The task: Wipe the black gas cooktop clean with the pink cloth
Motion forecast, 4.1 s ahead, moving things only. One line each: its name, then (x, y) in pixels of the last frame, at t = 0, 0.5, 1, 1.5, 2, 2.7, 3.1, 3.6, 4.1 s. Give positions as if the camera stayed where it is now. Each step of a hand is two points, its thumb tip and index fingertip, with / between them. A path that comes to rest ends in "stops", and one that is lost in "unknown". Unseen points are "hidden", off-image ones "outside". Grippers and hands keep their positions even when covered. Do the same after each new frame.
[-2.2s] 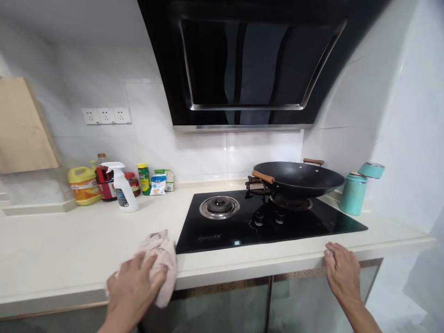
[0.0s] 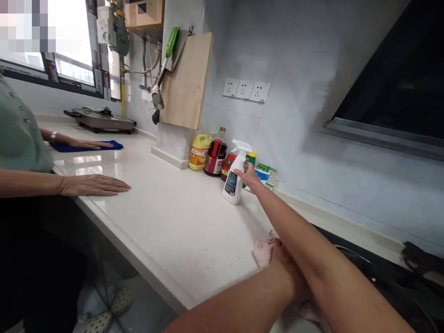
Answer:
pink cloth: hidden (292, 274) (288, 263) (291, 260) stops
white spray bottle: (235, 176) (254, 192) outside hidden hidden outside outside outside hidden
right hand: (234, 169)/(244, 162) (253, 172)/(257, 172) outside outside outside outside outside outside outside

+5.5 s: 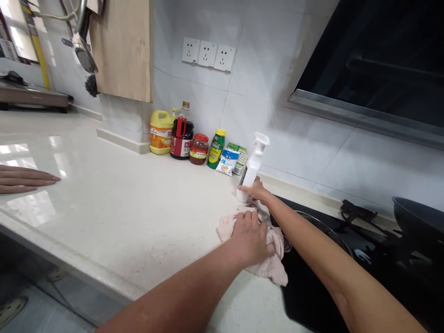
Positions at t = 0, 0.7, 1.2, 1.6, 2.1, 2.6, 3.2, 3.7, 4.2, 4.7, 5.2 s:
pink cloth: (254, 244) (252, 238) (257, 218) (277, 204) (290, 239) (360, 312) (385, 313) (307, 314) outside outside outside
white spray bottle: (250, 171) (246, 156) stops
left hand: (274, 244)/(262, 229) (271, 238)/(261, 223) (270, 212)/(262, 211) (287, 201)/(284, 196) (307, 240)/(295, 230) (398, 327)/(380, 307) outside/(395, 296) (329, 316)/(313, 285) outside/(242, 314) outside outside
right hand: (238, 184)/(251, 177) (269, 224)/(265, 206) unknown

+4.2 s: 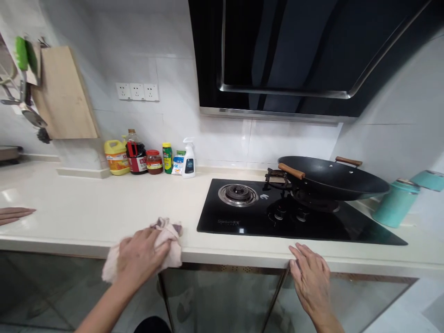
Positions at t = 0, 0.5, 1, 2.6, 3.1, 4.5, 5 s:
pink cloth: (147, 252) (265, 257) (202, 251) (238, 239) (237, 240) (245, 243) (243, 238)
left hand: (167, 242)/(166, 237) (282, 273)/(285, 251) (207, 263)/(209, 245) (209, 214)/(209, 206) (218, 232)/(226, 227) (210, 243)/(211, 238) (216, 217)/(211, 215)
right hand: (293, 262)/(290, 248) (300, 261)/(292, 246) (296, 258)/(291, 247) (292, 292)/(285, 286) (254, 241)/(252, 232) (222, 270)/(226, 253) (255, 255)/(247, 237)

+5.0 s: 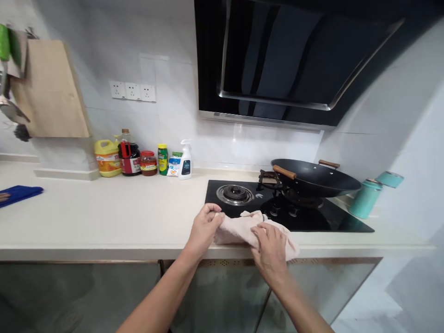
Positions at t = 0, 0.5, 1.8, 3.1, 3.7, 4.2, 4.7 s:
pink cloth: (248, 231) (249, 223) (220, 229) hidden (192, 219) (197, 218) (211, 223)
left hand: (227, 212)/(220, 212) (238, 200)/(241, 189) (197, 188)/(192, 185) unknown
right hand: (258, 247)/(250, 232) (271, 212)/(273, 219) (258, 203)/(260, 206) (270, 215)/(267, 218) stops

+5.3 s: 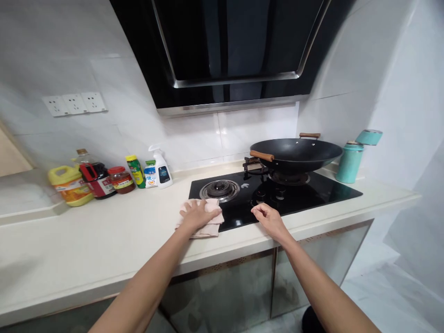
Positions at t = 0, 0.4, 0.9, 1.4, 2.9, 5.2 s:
pink cloth: (201, 218) (232, 221) (228, 243) (186, 253) (196, 194) (176, 212)
left hand: (221, 210)/(206, 202) (256, 224)/(244, 206) (248, 262)/(244, 239) (200, 244)/(197, 231) (204, 186)/(200, 187) (186, 202)/(182, 202)
right hand: (254, 211)/(251, 214) (268, 203)/(264, 204) (262, 206)/(260, 209) (258, 210)/(256, 215) (251, 223)/(250, 226) unknown

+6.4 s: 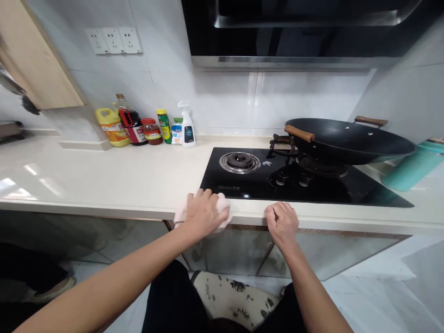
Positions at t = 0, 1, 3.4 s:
pink cloth: (207, 213) (238, 209) (316, 200)
left hand: (228, 208)/(218, 205) (207, 190)/(206, 184) unknown
right hand: (271, 207)/(269, 217) (224, 222)/(229, 199) (306, 191)/(306, 188)

